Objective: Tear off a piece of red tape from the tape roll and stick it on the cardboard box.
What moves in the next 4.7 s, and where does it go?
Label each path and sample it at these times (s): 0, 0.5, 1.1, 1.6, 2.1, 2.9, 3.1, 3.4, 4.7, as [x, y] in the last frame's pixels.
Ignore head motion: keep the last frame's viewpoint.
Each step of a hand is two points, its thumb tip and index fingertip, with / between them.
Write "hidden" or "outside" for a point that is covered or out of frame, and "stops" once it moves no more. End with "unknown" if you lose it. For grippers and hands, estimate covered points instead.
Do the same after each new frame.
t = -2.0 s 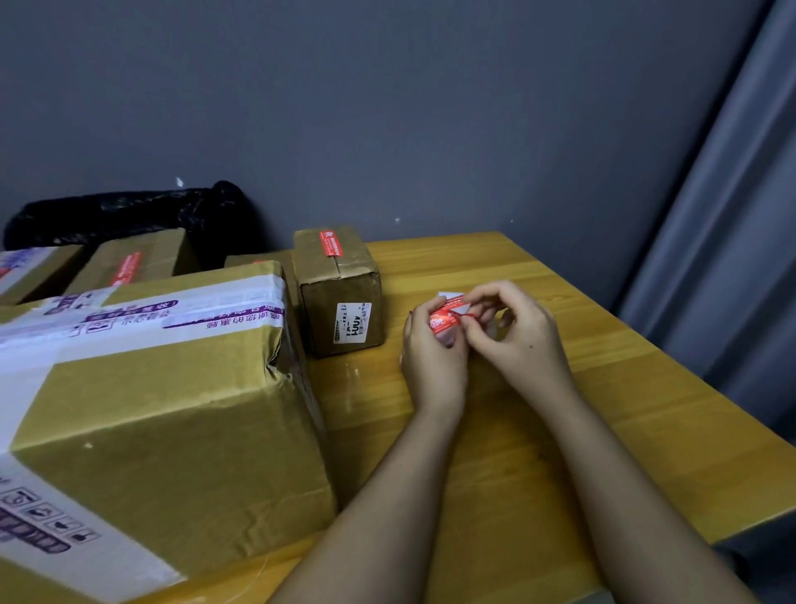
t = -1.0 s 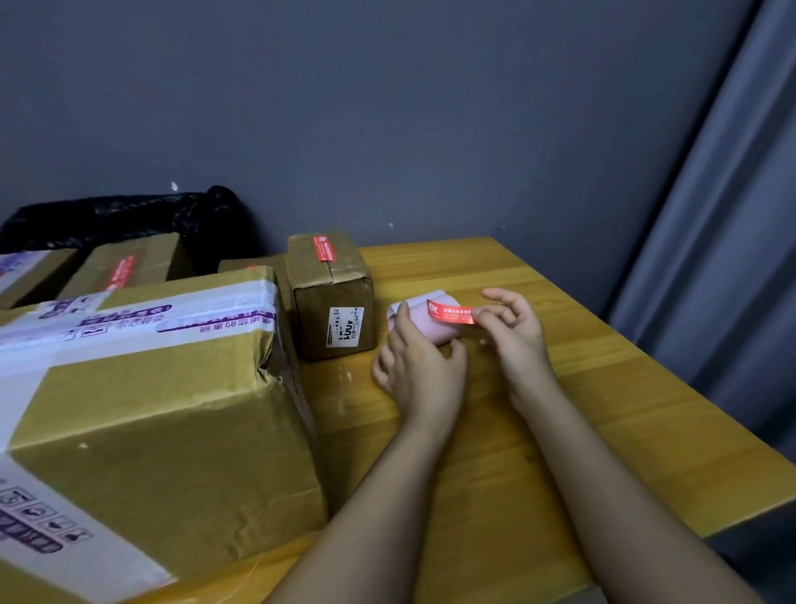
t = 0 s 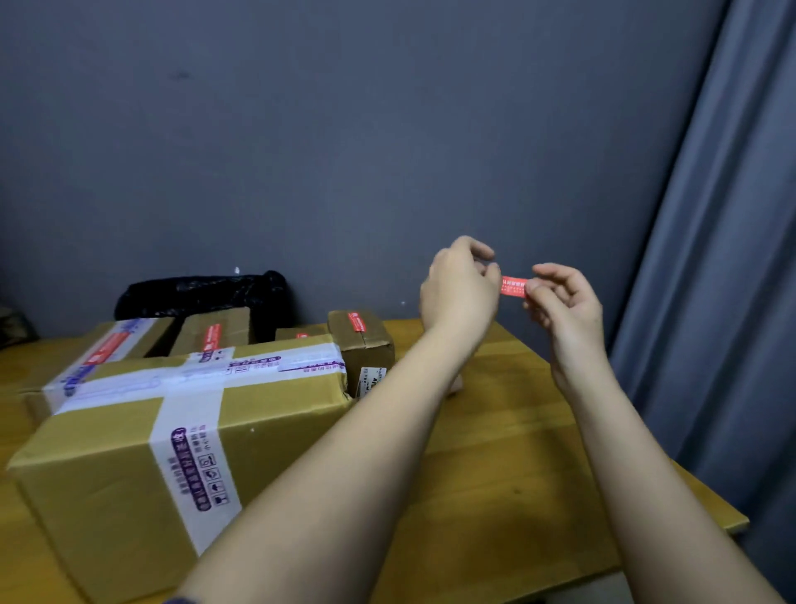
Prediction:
red tape strip: [511, 286] [386, 221] [225, 244] [205, 317] [204, 362] [207, 368] [206, 368] [202, 365] [179, 370]
left hand: [487, 260]/[490, 250] [357, 203]/[357, 192] [195, 227]/[192, 219] [180, 306]/[173, 292] [184, 352]/[184, 324] [186, 362]/[187, 332] [178, 360]/[183, 330] [180, 353]/[189, 326] [149, 454]/[213, 355]
right hand: [528, 284]/[533, 270] [416, 217]/[413, 203] [257, 237]/[252, 233] [238, 307]/[239, 297] [232, 346]/[228, 323] [232, 357]/[224, 327] [237, 356]/[225, 332] [236, 355]/[223, 343] [183, 462]/[194, 349]

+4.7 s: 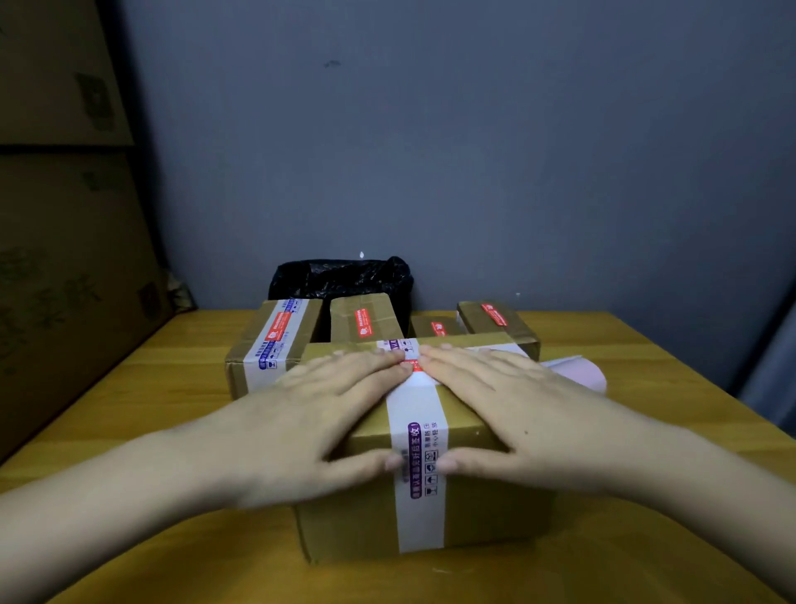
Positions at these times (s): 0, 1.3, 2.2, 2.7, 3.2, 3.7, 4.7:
red tape strip: [414, 366] [373, 360] [50, 183] [106, 243] [139, 279] [123, 286] [123, 286]
large cardboard box with crossed white tape: [423, 448] [373, 454] [104, 303] [156, 357] [155, 364] [123, 350] [123, 350]
narrow cardboard box with white and blue tape: [274, 347] [274, 347] [252, 383] [267, 367] [234, 364] [236, 358] [236, 358]
medium plain cardboard box: [364, 320] [364, 320] [364, 320] [364, 320] [364, 320] [334, 360] [329, 370]
small plain cardboard box: [437, 328] [437, 328] [437, 328] [437, 328] [437, 328] [437, 328] [392, 366]
left hand: [411, 449]/[428, 352] [369, 467]/[400, 328] [154, 230]/[25, 177] [206, 289]/[102, 263] [199, 301]/[111, 276] [278, 245]/[246, 213] [380, 343]/[333, 304]
right hand: [430, 458]/[406, 343] [441, 313]/[425, 315] [243, 337]/[266, 291] [243, 386]/[273, 313] [218, 370]/[246, 307] [322, 306]/[319, 283] [377, 362]/[394, 317]

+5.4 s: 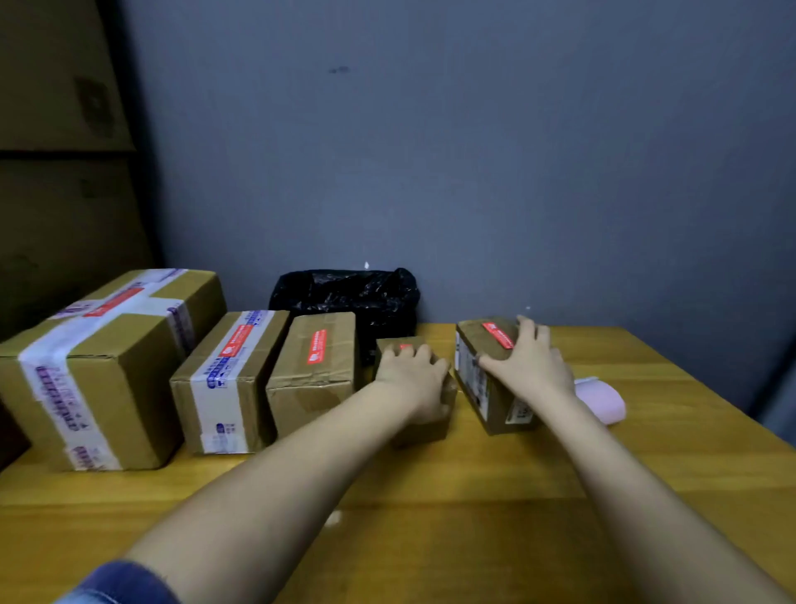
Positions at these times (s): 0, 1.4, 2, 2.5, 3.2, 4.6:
pink tape roll: [598, 401] [591, 402] [564, 401] [571, 412] [557, 403] [565, 409]
small plain cardboard box: [415, 396] [402, 387] stops
small cardboard box with white label: [495, 375] [471, 379] stops
left hand: [453, 402]/[444, 359] [577, 401]/[583, 367] [580, 402]/[539, 394] [591, 413]/[554, 393] [560, 405]/[540, 390] [569, 409]/[567, 400]
right hand: [477, 352]/[521, 317] [586, 365]/[595, 358] [581, 393]/[575, 378] [563, 392]/[552, 380] [563, 420]/[565, 415] [594, 422]/[596, 380]

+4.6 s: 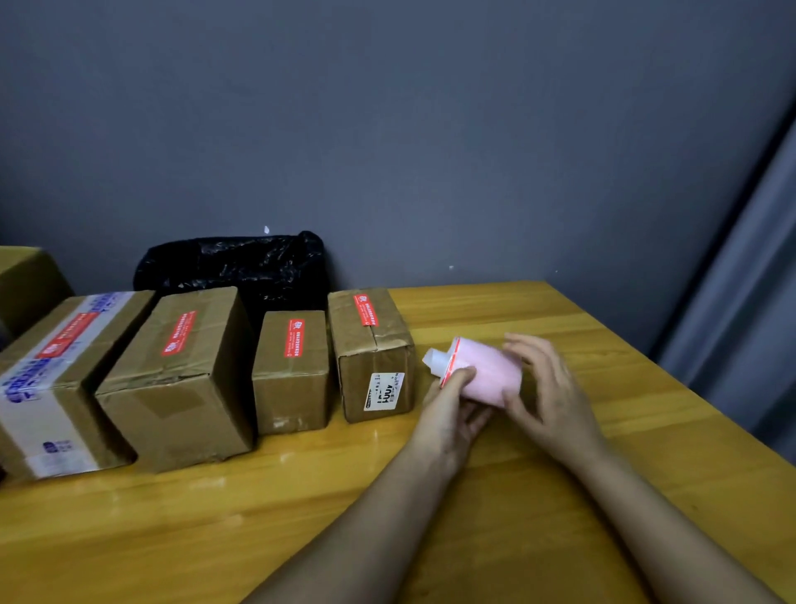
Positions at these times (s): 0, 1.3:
right hand: [498, 386]/[501, 341] [490, 390]/[488, 360]

